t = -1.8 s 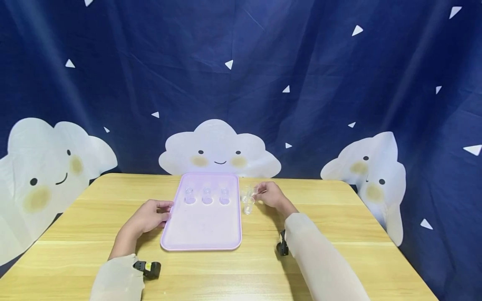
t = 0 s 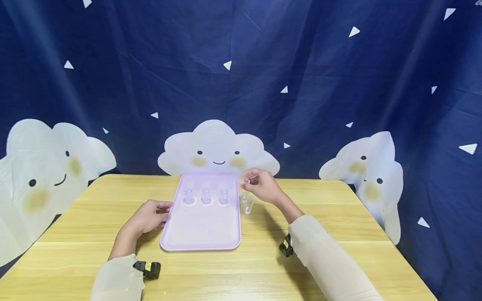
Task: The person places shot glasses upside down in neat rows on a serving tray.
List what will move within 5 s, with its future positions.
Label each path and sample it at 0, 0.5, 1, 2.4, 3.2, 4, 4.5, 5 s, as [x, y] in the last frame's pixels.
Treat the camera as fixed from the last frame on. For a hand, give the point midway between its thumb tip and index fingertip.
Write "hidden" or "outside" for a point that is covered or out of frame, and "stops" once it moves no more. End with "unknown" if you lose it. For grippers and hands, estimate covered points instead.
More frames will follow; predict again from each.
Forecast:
clear shot glass: [243, 181] [225, 185] [215, 194] [190, 210] [185, 213] stops
right hand: [241, 182] [226, 188] [210, 197] [185, 211] [182, 214] [187, 208] [202, 199] [223, 195]

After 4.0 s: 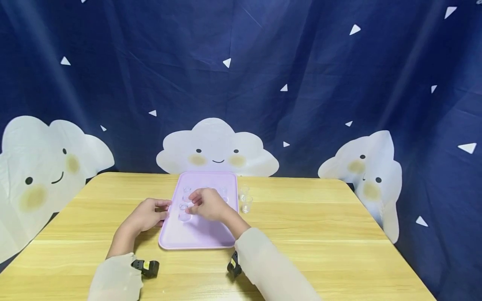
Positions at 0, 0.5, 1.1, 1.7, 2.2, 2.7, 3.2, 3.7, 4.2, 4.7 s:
right hand: [186, 207] [201, 198] [222, 194] [246, 198] [249, 202] [247, 206] [245, 208] [245, 209] [245, 208] [242, 204]

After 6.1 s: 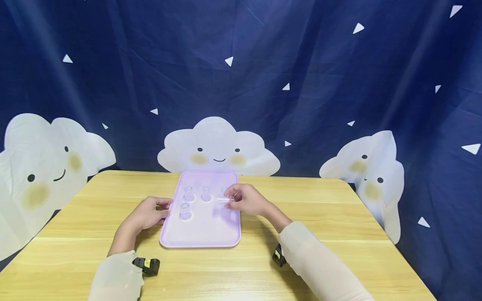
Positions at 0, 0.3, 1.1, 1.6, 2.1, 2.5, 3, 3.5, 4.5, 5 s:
clear shot glass: [225, 200] [220, 198] [212, 200] [207, 205] [205, 209] stops
right hand: [224, 203] [220, 202] [209, 201] [203, 206] [201, 208] [201, 209] [202, 208] [207, 201] [229, 188] [242, 187]

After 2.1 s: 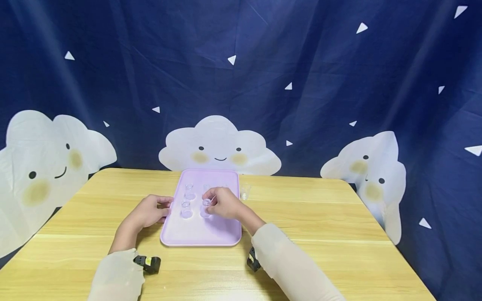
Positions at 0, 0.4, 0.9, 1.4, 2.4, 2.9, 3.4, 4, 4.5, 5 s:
right hand: [202, 207] [202, 208] [203, 207] [208, 200] [231, 187] [243, 187] [244, 192] stops

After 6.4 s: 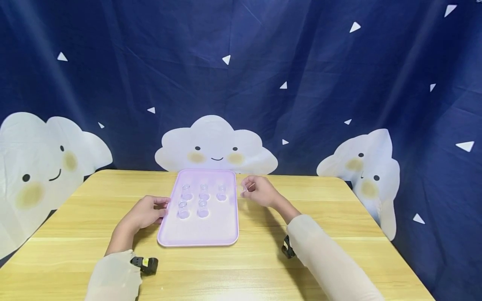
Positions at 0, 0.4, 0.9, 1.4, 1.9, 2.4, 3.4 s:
clear shot glass: [246, 190] [241, 193] [232, 198] [231, 199] [225, 203] [223, 206] hidden
right hand: [241, 193] [237, 195] [233, 200] [227, 202] [223, 204] [220, 205] unknown

